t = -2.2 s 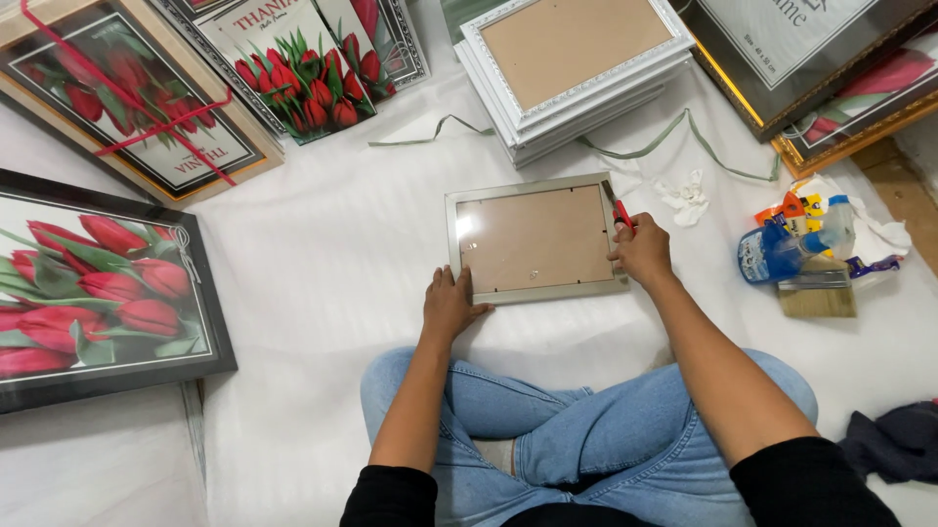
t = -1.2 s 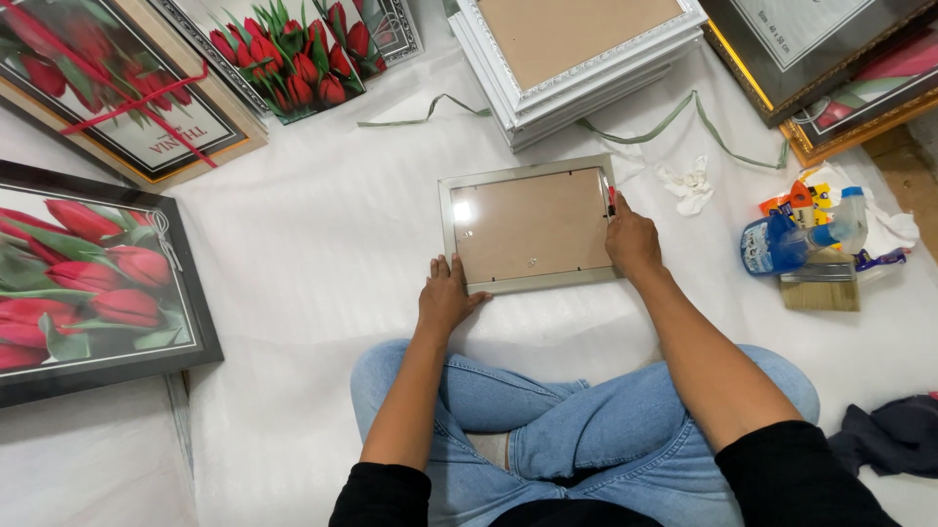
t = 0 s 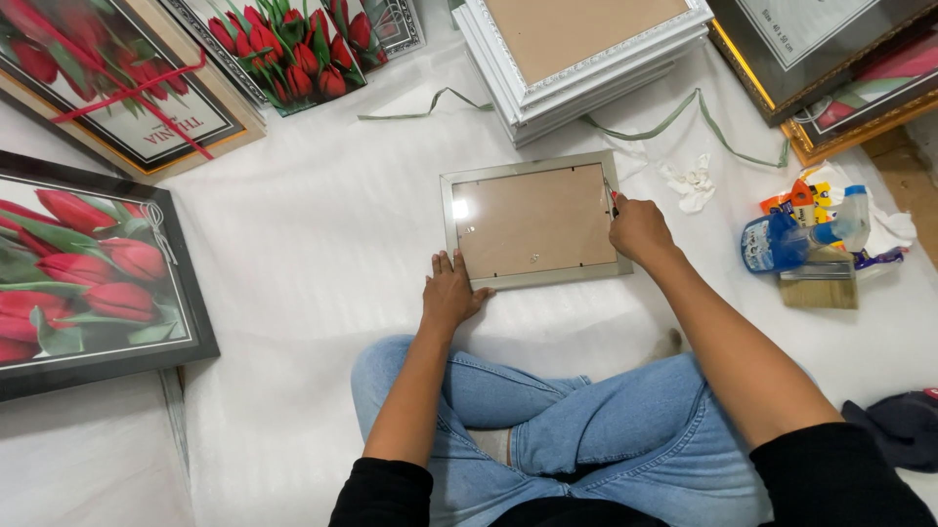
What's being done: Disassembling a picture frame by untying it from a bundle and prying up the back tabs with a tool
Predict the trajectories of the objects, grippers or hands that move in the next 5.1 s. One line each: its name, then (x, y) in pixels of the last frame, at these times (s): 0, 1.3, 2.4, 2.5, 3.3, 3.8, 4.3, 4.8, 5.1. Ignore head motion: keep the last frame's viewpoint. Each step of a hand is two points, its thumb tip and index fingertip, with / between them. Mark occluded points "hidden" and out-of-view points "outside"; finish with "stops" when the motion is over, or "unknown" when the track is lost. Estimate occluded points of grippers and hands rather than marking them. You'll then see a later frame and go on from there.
red utility knife: (613, 203) (629, 273) (526, 272) (537, 267) (509, 280) (504, 278) (505, 279) (496, 279) (518, 274)
left hand: (492, 291)/(456, 252) (491, 289)/(453, 249) (459, 275)/(444, 269) (459, 275)/(445, 271) (465, 282)/(450, 274) stops
right hand: (622, 222)/(622, 203) (644, 298)/(640, 283) (552, 278)/(530, 266) (562, 273)/(541, 261) (542, 279)/(514, 273) (538, 277)/(510, 271) (538, 277)/(512, 273) (532, 279)/(503, 276) (557, 271)/(528, 271)

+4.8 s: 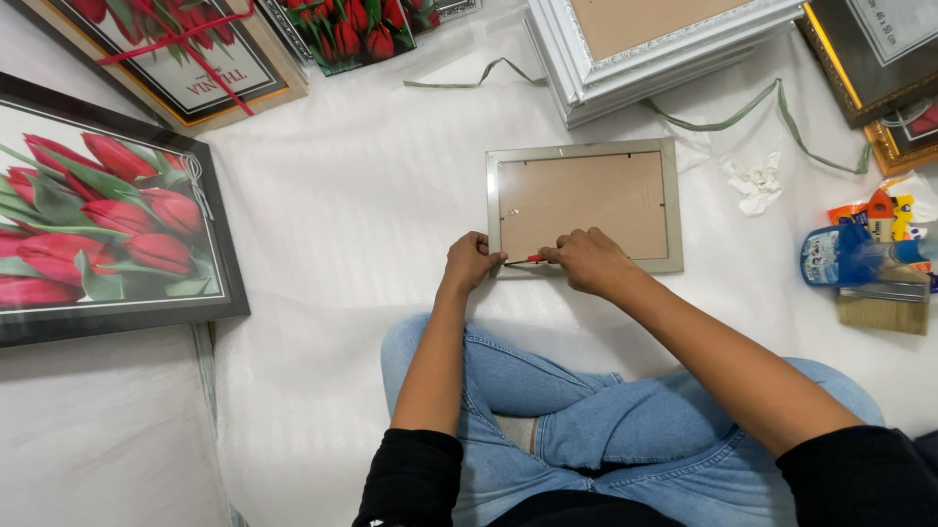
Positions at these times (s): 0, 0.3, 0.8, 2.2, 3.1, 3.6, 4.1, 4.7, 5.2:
silver picture frame: (583, 208) (582, 206) (583, 206) (590, 209) (601, 213) stops
red utility knife: (538, 259) (562, 256) (622, 253) (650, 201) (523, 216) (519, 209) (520, 224) (528, 255) (530, 268)
left hand: (504, 259)/(490, 248) (504, 258)/(489, 247) (505, 257)/(490, 246) (509, 252)/(497, 253) (510, 249)/(504, 255) (513, 250)/(500, 226) stops
right hand: (576, 262)/(545, 256) (604, 257)/(572, 253) (673, 257)/(635, 249) (670, 221)/(653, 197) (525, 239)/(527, 216) (516, 245)/(524, 215) (528, 247)/(527, 233) (536, 278)/(535, 266) (541, 293)/(540, 276)

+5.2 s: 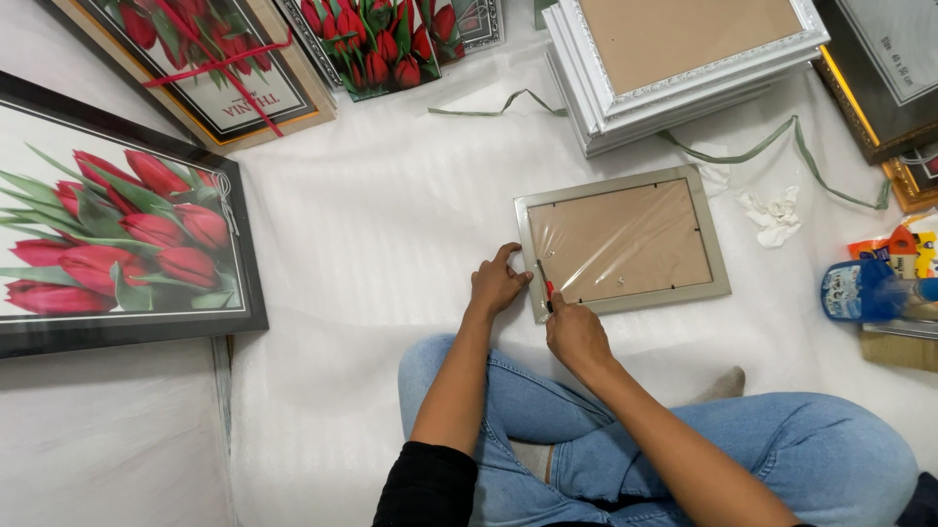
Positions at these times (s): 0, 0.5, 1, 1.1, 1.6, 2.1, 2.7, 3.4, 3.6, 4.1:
silver picture frame: (620, 242) (622, 241) (621, 238) (621, 237) (619, 234) (614, 235) (614, 232) (626, 236) (626, 236) (602, 250)
red utility knife: (548, 291) (549, 290) (548, 291) (548, 291) (557, 316) (688, 231) (756, 206) (747, 223) (728, 233) (709, 258)
clear plastic film: (616, 239) (616, 239) (616, 239) (616, 239) (616, 239) (613, 230) (624, 221) (635, 173) (610, 155) (610, 155)
left hand: (531, 275)/(518, 250) (533, 272)/(518, 249) (539, 249)/(517, 248) (538, 248)/(518, 247) (540, 243)/(518, 244) (561, 283)/(552, 248) (571, 285)/(552, 244) (546, 135)/(542, 143) (513, 158)/(485, 169) (542, 249)/(502, 247)
right hand: (559, 316)/(558, 299) (558, 316)/(556, 298) (557, 316)/(556, 298) (556, 315)/(554, 300) (564, 342)/(565, 336) (705, 253)/(699, 241) (759, 192)/(744, 212) (753, 211)/(742, 217) (725, 231)/(723, 225) (707, 255)/(707, 257)

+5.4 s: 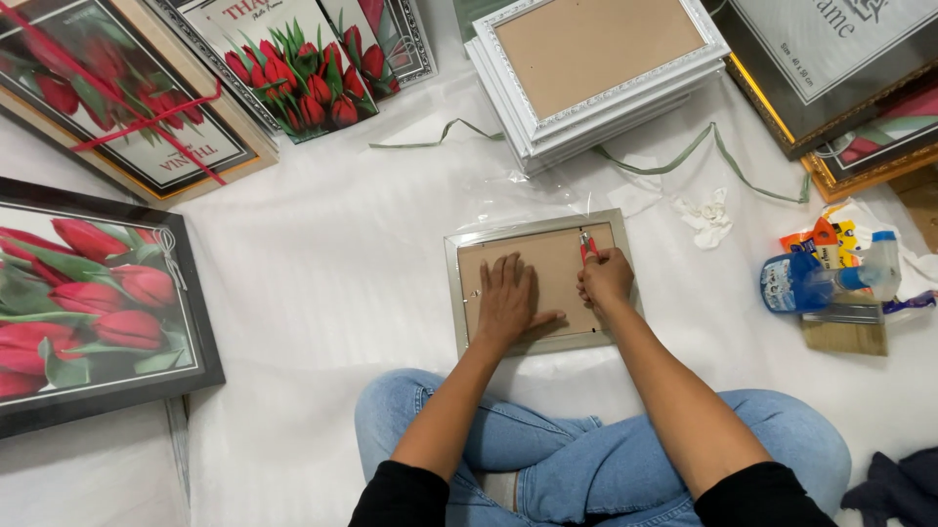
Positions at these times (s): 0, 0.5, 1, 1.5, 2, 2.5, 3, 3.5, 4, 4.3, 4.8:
red utility knife: (588, 252) (584, 261) (586, 260) (585, 273) (582, 280) (531, 285) (483, 276) (492, 272) (524, 301) (521, 299) (485, 296)
left hand: (559, 317)/(530, 267) (564, 242)/(556, 210) (562, 239)/(556, 215) (571, 232)/(562, 211) (569, 216)/(567, 214) (479, 248)/(478, 214) (471, 248)/(469, 230) (470, 249)/(466, 229) (478, 243)/(473, 234) (475, 241)/(470, 233) (458, 309)/(434, 315)
right hand: (592, 256)/(591, 260) (585, 251)/(584, 257) (588, 247)/(580, 254) (590, 257)/(584, 266) (585, 261)/(582, 269) (532, 276)/(530, 281) (483, 267)/(482, 273) (490, 259)/(484, 269) (520, 289)/(521, 295) (518, 288)/(519, 295) (484, 299)/(502, 298)

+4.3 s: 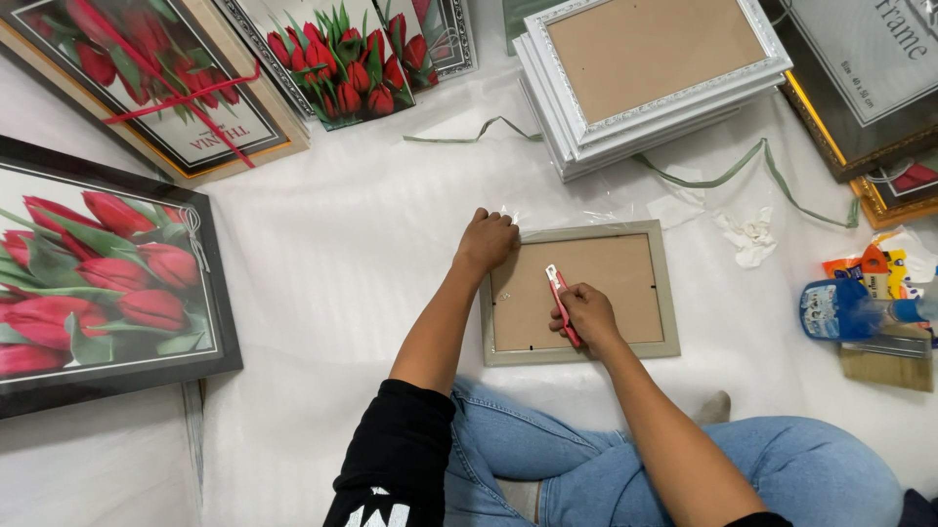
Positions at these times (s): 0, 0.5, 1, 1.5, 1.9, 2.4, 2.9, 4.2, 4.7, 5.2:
silver picture frame: (579, 293) (573, 290) (574, 284) (574, 282) (572, 283) (574, 282) (573, 280) (574, 270) stops
red utility knife: (563, 305) (527, 299) (516, 295) (521, 304) (568, 301) (561, 312) (537, 317) (633, 301) (632, 310) (688, 271)
left hand: (515, 242)/(510, 234) (499, 310)/(471, 315) (504, 318)/(478, 308) (507, 315)/(480, 309) (495, 293)/(482, 305) (510, 301)/(476, 286) (523, 347)/(521, 319) (587, 340)/(589, 316) (609, 344)/(611, 319) (608, 340)/(610, 322)
right hand: (561, 293)/(560, 300) (527, 302)/(543, 302) (514, 297)/(527, 297) (518, 297)/(526, 305) (581, 303)/(588, 305) (560, 313)/(570, 306) (543, 315)/(543, 304) (637, 304)/(643, 293) (636, 312)/(636, 301) (683, 272)/(696, 267)

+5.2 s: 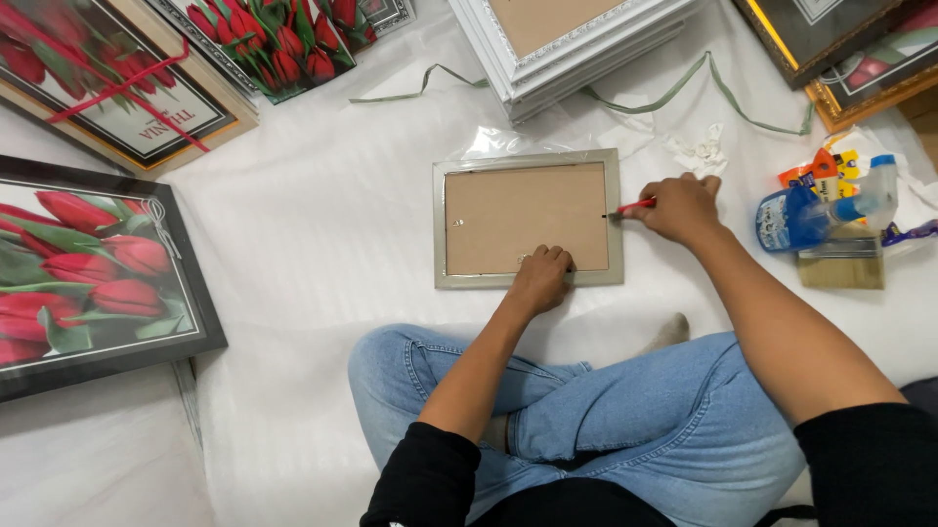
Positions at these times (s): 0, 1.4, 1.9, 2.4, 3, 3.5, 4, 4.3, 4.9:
red utility knife: (635, 209) (563, 234) (578, 246) (601, 211) (607, 207) (649, 193) (652, 224) stops
left hand: (567, 288)/(567, 269) (538, 297)/(520, 246) (537, 297)/(518, 246) (536, 297)/(519, 246) (536, 293)/(518, 245) (449, 248)/(433, 234) (435, 216)/(447, 225) (441, 219)/(454, 228) (444, 213)/(457, 228)
right hand: (630, 211)/(644, 205) (584, 225)/(581, 231) (592, 196)/(583, 214) (600, 220)/(621, 219) (608, 218)/(622, 217) (632, 210)/(649, 200) (595, 225)/(612, 205) (480, 239)/(474, 228) (468, 239)/(459, 229)

